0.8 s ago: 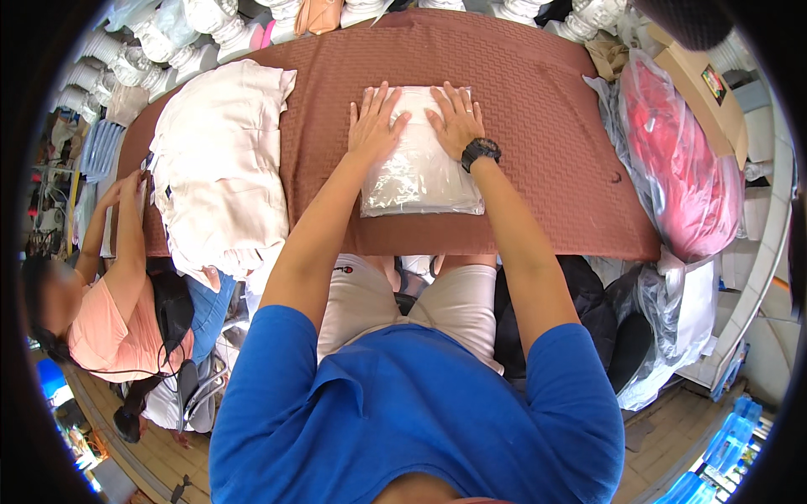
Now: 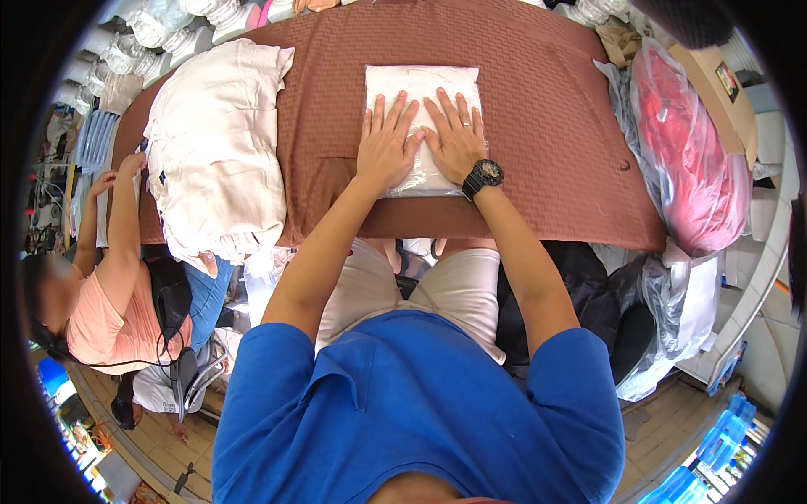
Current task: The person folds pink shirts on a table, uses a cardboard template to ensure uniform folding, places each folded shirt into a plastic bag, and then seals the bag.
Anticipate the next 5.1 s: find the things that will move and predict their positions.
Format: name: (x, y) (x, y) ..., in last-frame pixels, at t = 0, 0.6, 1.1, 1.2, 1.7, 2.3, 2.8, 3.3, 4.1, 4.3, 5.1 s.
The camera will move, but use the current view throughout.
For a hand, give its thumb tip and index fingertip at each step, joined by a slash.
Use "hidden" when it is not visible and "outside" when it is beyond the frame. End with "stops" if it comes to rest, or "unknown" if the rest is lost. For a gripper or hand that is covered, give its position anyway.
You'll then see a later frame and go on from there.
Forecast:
folded pale pink shirt in clear plastic bag: (422, 130) (422, 130) (422, 130) (424, 128) (426, 129) (425, 133) (411, 87) (391, 145) (396, 139) (397, 139) (220, 365)
left hand: (422, 132)/(417, 102) (409, 93)/(403, 69) (364, 95)/(352, 87) (371, 98)/(360, 94) (369, 100)/(360, 100) (372, 101)/(361, 98) (336, 69)/(346, 67) (307, 119)/(310, 95) (351, 132)/(335, 118) (360, 148)/(339, 142) (223, 389)/(218, 379)

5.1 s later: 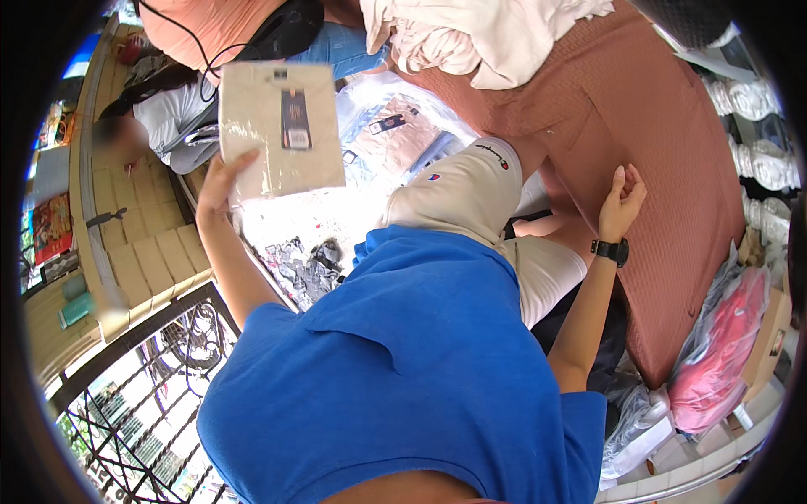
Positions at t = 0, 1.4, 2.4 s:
folded pale pink shirt in clear plastic bag: (280, 129) (400, 125) (400, 125)
loose pale pink shirt: (485, 28) (485, 28) outside
left hand: (257, 152)/(255, 140) (381, 154)/(379, 138) outside
right hand: (621, 169)/(629, 165) (606, 167)/(619, 162) (542, 25)/(576, 9)

